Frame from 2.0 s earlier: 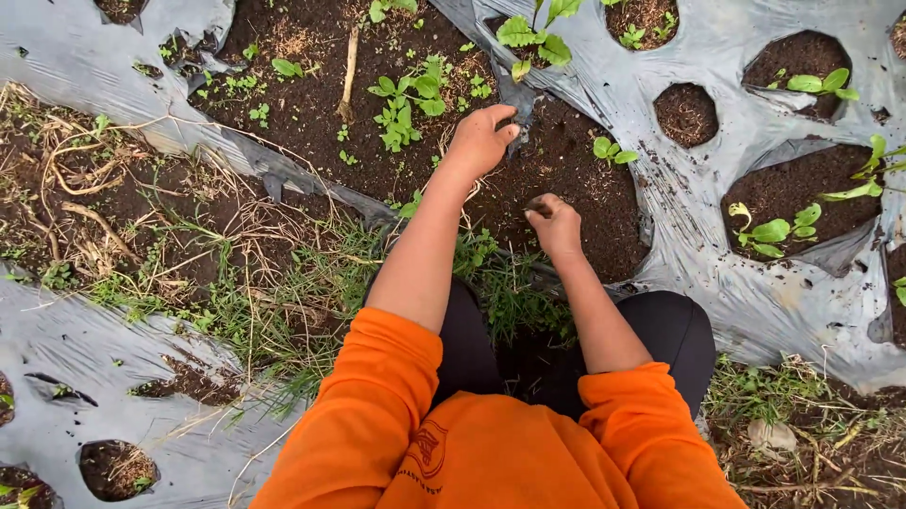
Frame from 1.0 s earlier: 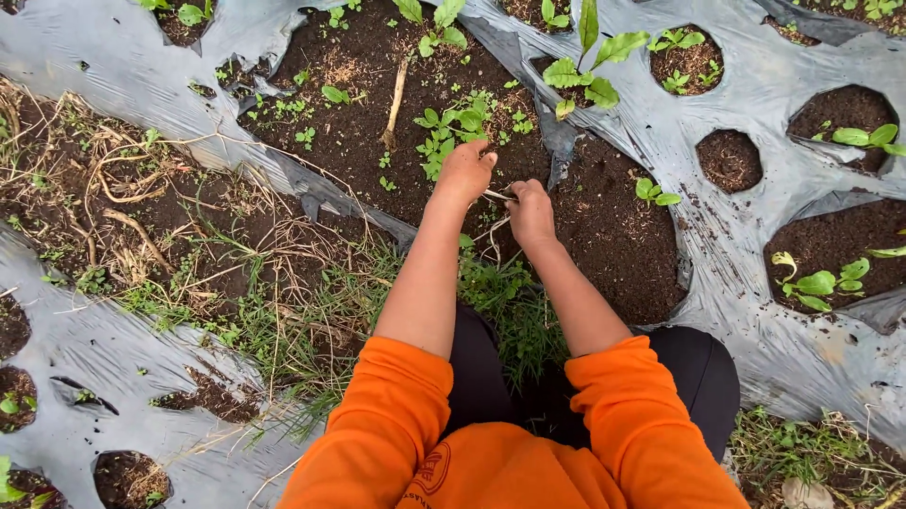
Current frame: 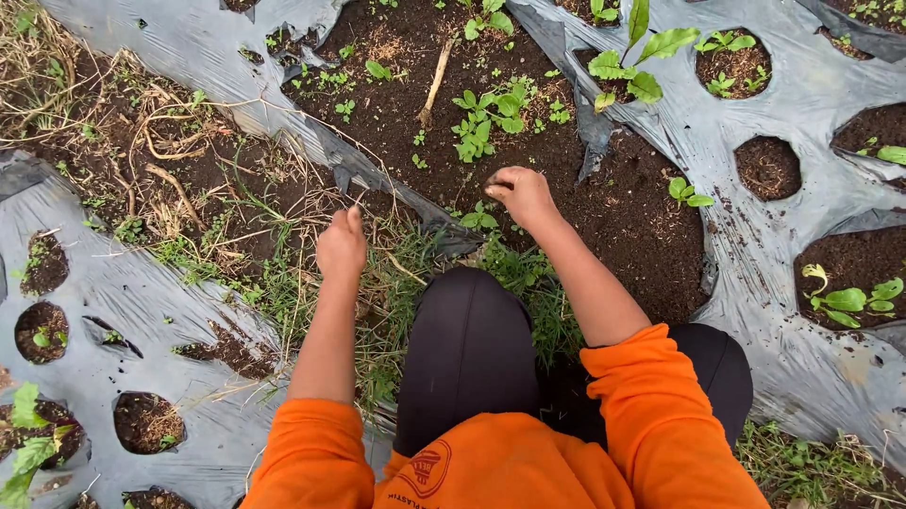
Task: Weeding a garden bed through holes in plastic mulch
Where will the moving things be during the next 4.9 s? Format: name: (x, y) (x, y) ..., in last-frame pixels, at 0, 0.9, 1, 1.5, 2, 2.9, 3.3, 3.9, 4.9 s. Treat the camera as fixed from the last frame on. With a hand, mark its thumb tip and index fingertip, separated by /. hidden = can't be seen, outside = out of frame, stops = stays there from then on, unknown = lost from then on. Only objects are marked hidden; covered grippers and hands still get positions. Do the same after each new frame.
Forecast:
broad-leaved weed seedling: (478, 218) (479, 219) (480, 218) (474, 162) (469, 192) (470, 165) (448, 175) (463, 166) (474, 211)
pinch of tiny green weeds: hidden (508, 180) (502, 184) (519, 201) (520, 201) (521, 201) (534, 194) (565, 233) (517, 202)
left hand: (357, 210)/(357, 223) (484, 234)/(484, 210) (482, 227)/(486, 213) (478, 187)/(467, 167) (469, 211)/(461, 203) (476, 188)/(459, 168) (450, 189)/(448, 182) (467, 183)/(464, 177) (469, 221)/(469, 204)
right hand: (489, 193)/(488, 185) (513, 187)/(517, 178) (499, 190)/(505, 175) (513, 209)/(519, 195) (499, 224)/(501, 218) (511, 205)/(518, 193) (522, 197)/(526, 189) (546, 238)/(552, 229) (507, 212)/(509, 201)

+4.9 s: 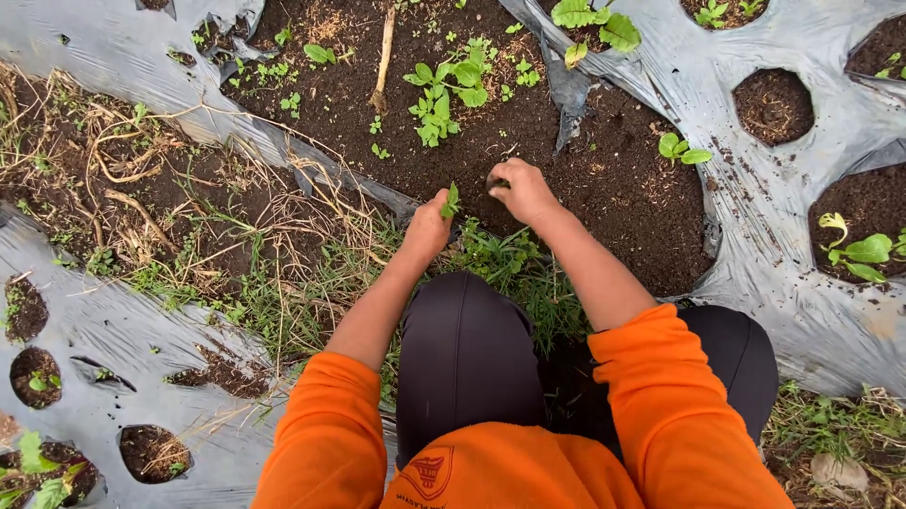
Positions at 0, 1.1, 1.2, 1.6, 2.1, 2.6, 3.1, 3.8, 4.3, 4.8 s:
broad-leaved weed seedling: (450, 202) (490, 197) (492, 202) (477, 203) (475, 262) hidden hidden hidden hidden hidden
pinch of tiny green weeds: (498, 182) (588, 241) (581, 245) (552, 260) hidden hidden hidden hidden hidden hidden
left hand: (450, 211)/(448, 191) (484, 205)/(485, 200) (486, 208)/(487, 204) (473, 216)/(476, 209) (433, 261)/(437, 248) (594, 137)/(584, 115) (553, 107)/(549, 104) (587, 144)/(586, 137) (597, 161)/(586, 153) (596, 175)/(585, 164)
right hand: (489, 195)/(489, 182) (585, 251)/(594, 232) (573, 259)/(575, 243) (552, 266)/(553, 252) (557, 330)/(546, 308) (585, 206)/(590, 199) (560, 187)/(565, 177) (616, 215)/(617, 190) (581, 269)/(580, 261) (649, 251)/(672, 223)

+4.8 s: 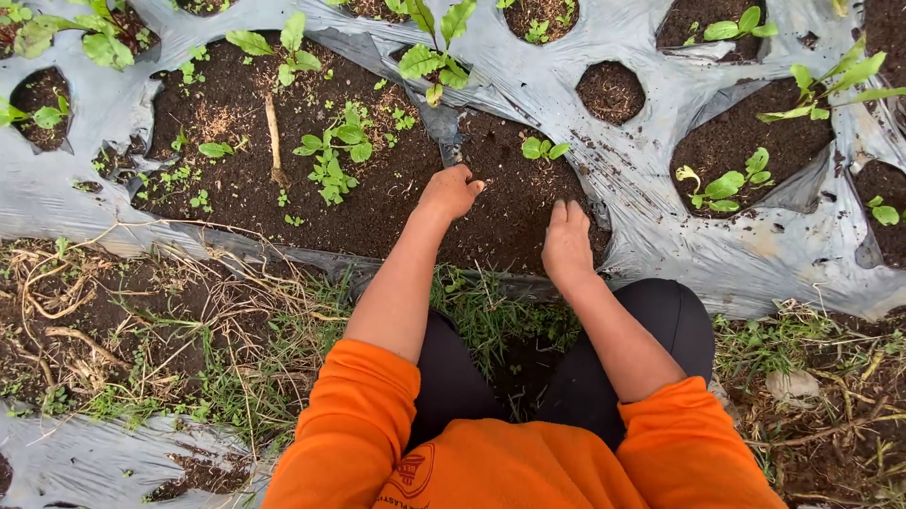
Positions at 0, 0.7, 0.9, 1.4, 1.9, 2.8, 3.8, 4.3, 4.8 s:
left hand: (477, 184)/(468, 176) (524, 214)/(517, 175) (524, 203)/(512, 175) (517, 183)/(505, 164) (520, 181)/(509, 154) (508, 172)/(511, 139) (429, 159)/(418, 142) (432, 165)/(421, 151) (421, 172)/(410, 159)
right hand: (550, 234)/(561, 205) (564, 213)/(598, 179) (547, 204)/(569, 177) (557, 194)/(572, 162) (549, 142)/(545, 135) (517, 209)/(535, 177) (475, 183)/(479, 151) (425, 273)/(414, 259) (490, 283)/(486, 279)

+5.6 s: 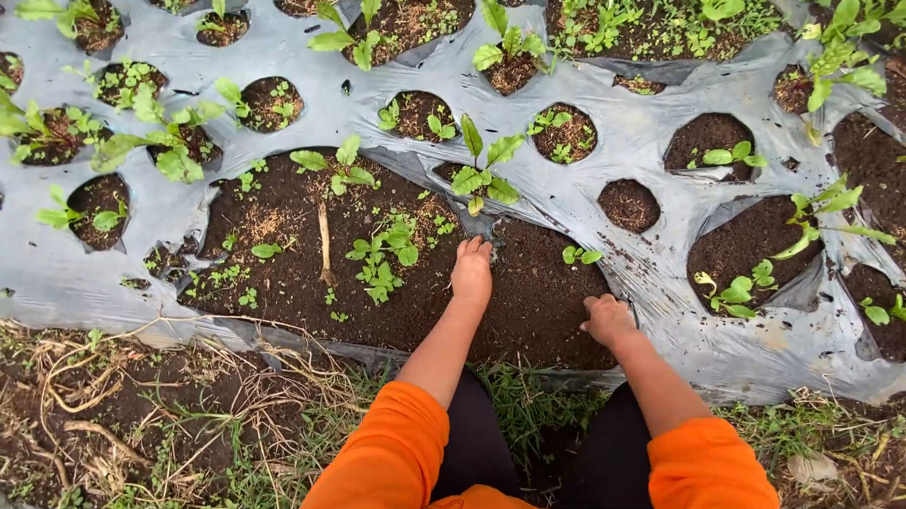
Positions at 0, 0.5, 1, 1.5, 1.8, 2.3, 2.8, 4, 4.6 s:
handful of small weeds with soil: (561, 151) (561, 151) (561, 151) (561, 151) (561, 151) (561, 151) (563, 126) (550, 225) (550, 213)
left hand: (485, 263)/(486, 240) (472, 257)/(479, 241) (476, 253)/(475, 239) (470, 278)/(477, 245) (478, 276)/(487, 243) (483, 270)/(493, 241) (486, 270)/(495, 242) (516, 119)/(514, 129) (537, 110)/(559, 105)
right hand: (580, 324)/(586, 307) (569, 319)/(574, 303) (562, 296)/(567, 290) (593, 264)/(597, 261) (599, 161)/(599, 154) (586, 128)/(586, 124) (558, 126)/(558, 121) (545, 225)/(546, 221) (545, 217)/(545, 214)

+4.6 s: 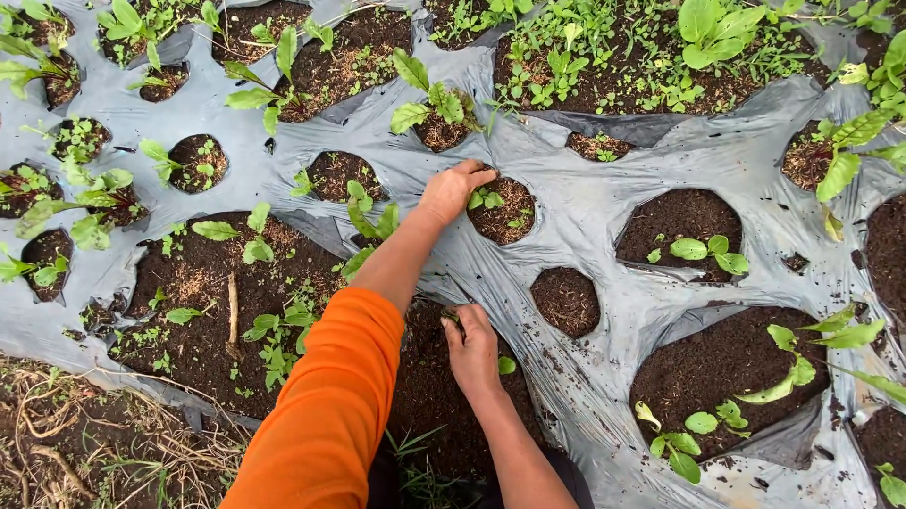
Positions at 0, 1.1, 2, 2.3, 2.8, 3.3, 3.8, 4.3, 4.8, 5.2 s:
handful of small weeds with soil: (453, 317) (473, 308) (478, 300) (500, 295) (436, 324) (421, 366) (425, 365) (437, 369) stops
left hand: (471, 179)/(495, 175) (526, 217)/(527, 208) (502, 235)/(500, 227) (475, 255)/(474, 247) (416, 303)/(426, 303) (400, 346)/(406, 343) (400, 348)/(404, 345) (412, 355)/(416, 352) (415, 355)/(419, 353) (419, 355)/(423, 353)
right hand: (449, 318)/(451, 314) (473, 307)/(472, 300) (486, 301)/(486, 295) (499, 300)/(500, 294) (473, 275)/(465, 265) (506, 191)/(508, 169) (504, 199)/(499, 182) (480, 222)/(479, 209) (510, 251)/(507, 256) (527, 239)/(538, 242)

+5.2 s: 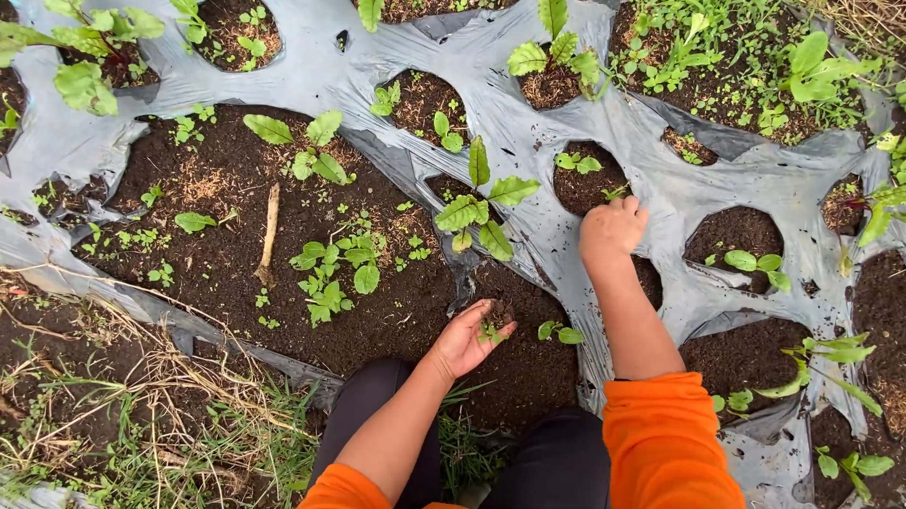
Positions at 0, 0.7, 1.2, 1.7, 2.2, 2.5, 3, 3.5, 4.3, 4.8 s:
handful of small weeds with soil: (493, 325) (494, 325) (474, 340) (376, 347) (344, 376) (350, 423) hidden hidden hidden hidden
left hand: (490, 307)/(493, 306) (491, 305)/(498, 303) (462, 317)/(478, 316) (351, 326)/(372, 323) (334, 358)/(348, 346) (358, 415)/(360, 392) (340, 411)/(332, 402) (369, 394)/(369, 382) (479, 319)/(480, 313) (421, 285)/(425, 278)
right hand: (604, 213)/(605, 218) (598, 171)/(582, 155) (574, 243)/(567, 210) (629, 375)/(641, 341) (583, 351)/(603, 319) (488, 409)/(493, 375) (423, 493)/(397, 486) (421, 433)/(412, 422) (400, 448)/(398, 421) (391, 412)/(393, 397)

